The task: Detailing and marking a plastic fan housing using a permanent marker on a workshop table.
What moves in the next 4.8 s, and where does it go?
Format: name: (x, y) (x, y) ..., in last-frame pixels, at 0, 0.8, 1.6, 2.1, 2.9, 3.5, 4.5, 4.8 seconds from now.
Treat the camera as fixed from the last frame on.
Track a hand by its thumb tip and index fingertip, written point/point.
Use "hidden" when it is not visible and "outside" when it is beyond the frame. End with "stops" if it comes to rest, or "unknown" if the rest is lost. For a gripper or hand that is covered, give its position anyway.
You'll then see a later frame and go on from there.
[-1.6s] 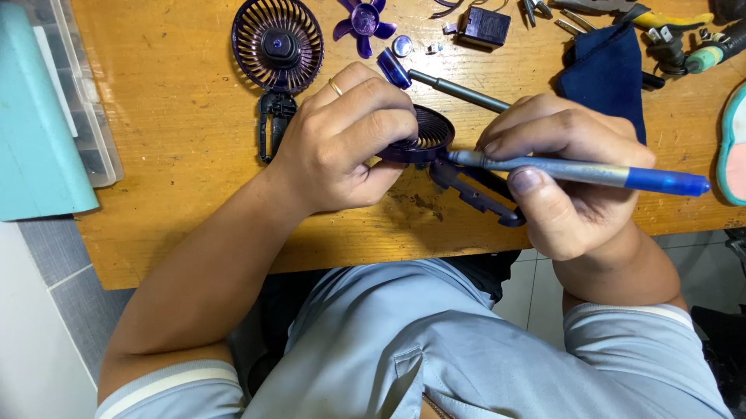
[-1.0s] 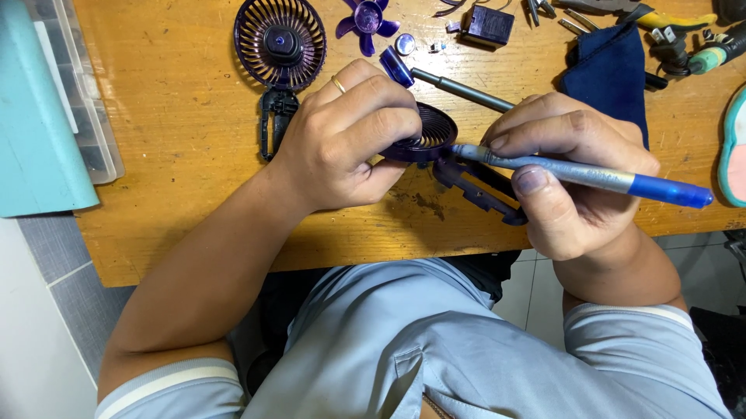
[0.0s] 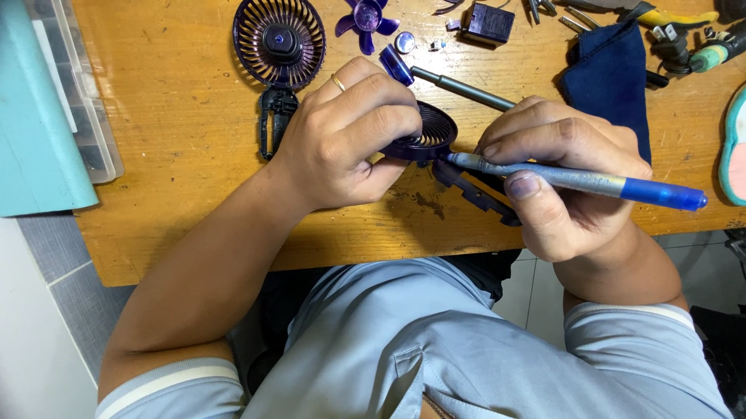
right hand: (512, 171)/(491, 157) (511, 175)/(493, 157) (527, 172)/(502, 153) (516, 173)/(494, 158) (520, 164)/(502, 149) (533, 163)/(508, 146) (529, 167)/(504, 149) (533, 170)/(506, 148)

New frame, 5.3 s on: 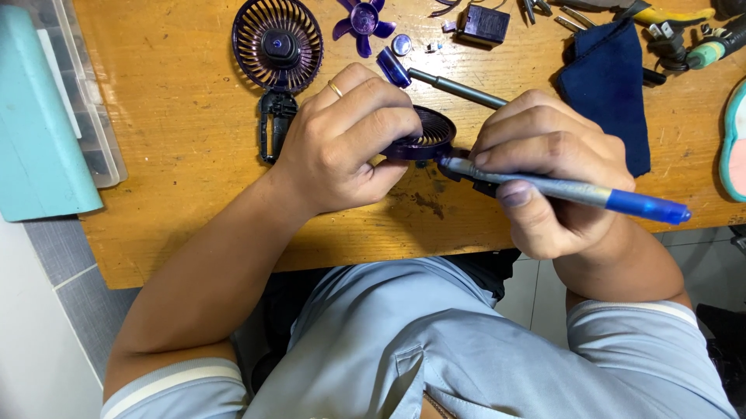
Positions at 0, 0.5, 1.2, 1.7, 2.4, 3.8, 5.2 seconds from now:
right hand: (507, 180)/(482, 165) (518, 171)/(493, 151) (524, 171)/(497, 148) (510, 184)/(485, 164) (515, 175)/(490, 154) (524, 173)/(498, 151) (522, 171)/(499, 150)

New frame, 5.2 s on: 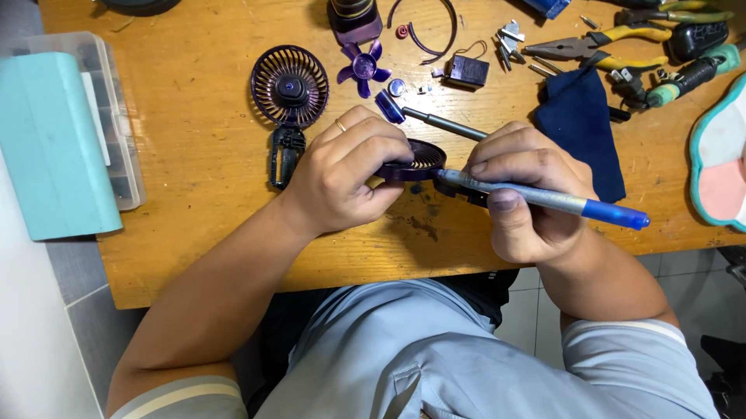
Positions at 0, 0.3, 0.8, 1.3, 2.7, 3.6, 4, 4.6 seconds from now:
silver and blue permanent marker: (540, 197) (540, 201) (540, 201) (539, 204) (537, 207) (535, 205) (531, 206) (527, 208)
right hand: (500, 192)/(481, 175) (496, 193)/(476, 182) (497, 193)/(479, 176) (494, 199)/(476, 181) (490, 200)/(473, 185) (494, 201)/(475, 181) (487, 199)/(468, 185) (481, 204)/(466, 189)

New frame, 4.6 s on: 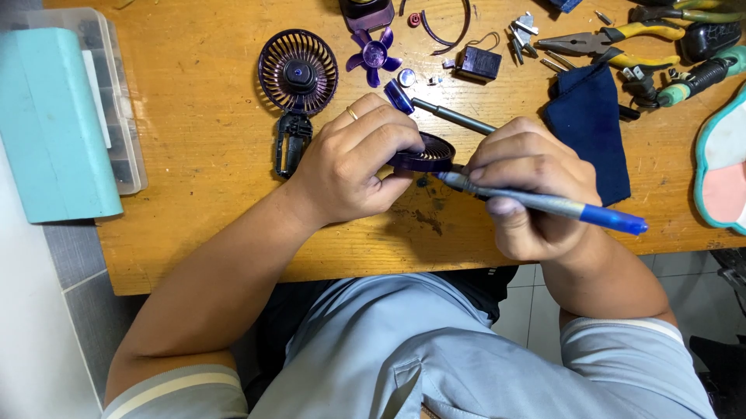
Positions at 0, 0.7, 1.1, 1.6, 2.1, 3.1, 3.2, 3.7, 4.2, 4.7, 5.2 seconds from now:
dark purple fan grille housing with handle: (432, 156) (433, 156) (432, 156) (432, 156) (432, 156) (433, 155) (432, 155) (432, 155) (432, 129) (415, 106) (411, 106)
silver and blue permanent marker: (541, 201) (549, 196) (535, 205) (537, 204) (545, 196) (543, 199) (545, 199) (572, 177) (586, 131) (524, 170) (566, 137)
left hand: (405, 151)/(414, 146) (409, 151)/(416, 146) (401, 151)/(413, 146) (399, 152)/(413, 146) (405, 148)/(416, 145) (405, 147)/(416, 144) (407, 148)/(416, 143) (413, 156)/(417, 146) (414, 143)/(411, 106) (381, 94)/(406, 77) (402, 111)/(404, 83)
right hand: (494, 196)/(477, 181) (508, 193)/(490, 169) (490, 202)/(470, 186) (491, 203)/(473, 184) (503, 189)/(487, 167) (498, 192)/(482, 175) (500, 193)/(482, 176) (546, 176)/(527, 148) (557, 115)/(547, 89) (484, 170)/(493, 139) (550, 133)/(540, 97)

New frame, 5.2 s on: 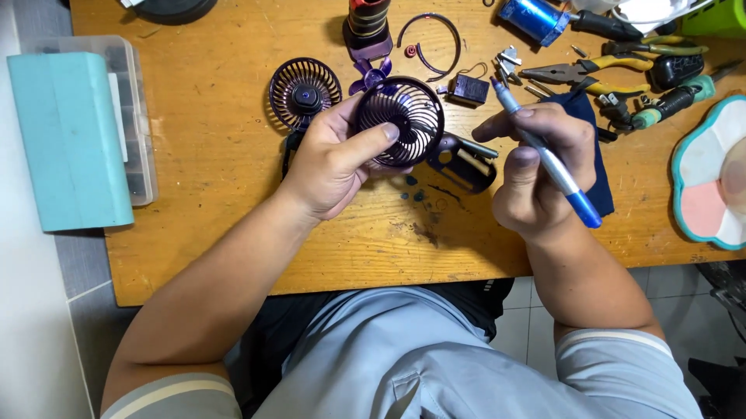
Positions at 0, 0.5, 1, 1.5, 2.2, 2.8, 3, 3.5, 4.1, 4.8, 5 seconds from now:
dark purple fan grille housing with handle: (407, 126) (408, 140) (417, 166) (415, 170) (413, 171) (410, 169) (410, 168) (408, 167) (409, 169) (405, 159) (405, 159)
silver and blue permanent marker: (545, 152) (526, 139) (495, 146) (530, 170) (527, 169) (518, 171) (507, 180) (503, 184) (516, 180) (518, 183) (505, 191)
left hand: (399, 130)/(401, 105) (401, 135)/(409, 124) (413, 158)/(425, 159) (419, 163)/(426, 147) (422, 165)/(425, 157) (418, 160)/(419, 153) (418, 159)/(418, 156) (417, 160)/(416, 155) (417, 160)/(414, 158) (414, 151)/(409, 153) (417, 152)/(411, 153)
right hand: (532, 149)/(522, 118) (504, 131)/(500, 110) (462, 157)/(473, 124) (495, 164)/(486, 135) (480, 157)/(477, 144) (475, 157)/(473, 144) (465, 164)/(465, 146) (467, 165)/(461, 152) (474, 160)/(471, 151) (473, 163)/(468, 159) (465, 172)/(460, 165)

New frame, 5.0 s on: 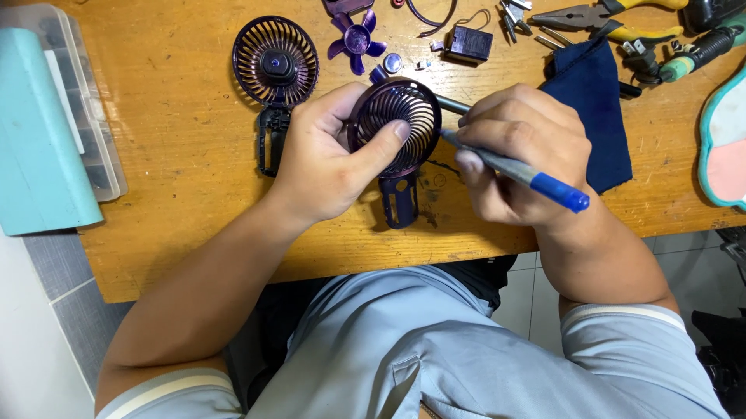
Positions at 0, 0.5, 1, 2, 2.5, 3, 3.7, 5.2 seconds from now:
dark purple fan grille housing with handle: (395, 134) (397, 141) (392, 129) (387, 124) (386, 120) (387, 117) (380, 114) (387, 125)
silver and blue permanent marker: (513, 169) (492, 167) (532, 152) (524, 157) (520, 165) (506, 174) (483, 192) (512, 184)
left hand: (409, 126)/(402, 127) (409, 128)/(397, 137) (399, 117)/(397, 113) (396, 111)/(395, 105) (394, 106)/(392, 105) (395, 102)/(393, 94) (389, 97)/(381, 93) (390, 118)/(384, 117)
right hand: (465, 149)/(460, 139) (448, 146)/(451, 123) (472, 143)/(470, 133) (471, 143)/(469, 128) (466, 155)/(460, 139) (459, 161)/(451, 143) (442, 172)/(439, 151) (462, 172)/(451, 151)

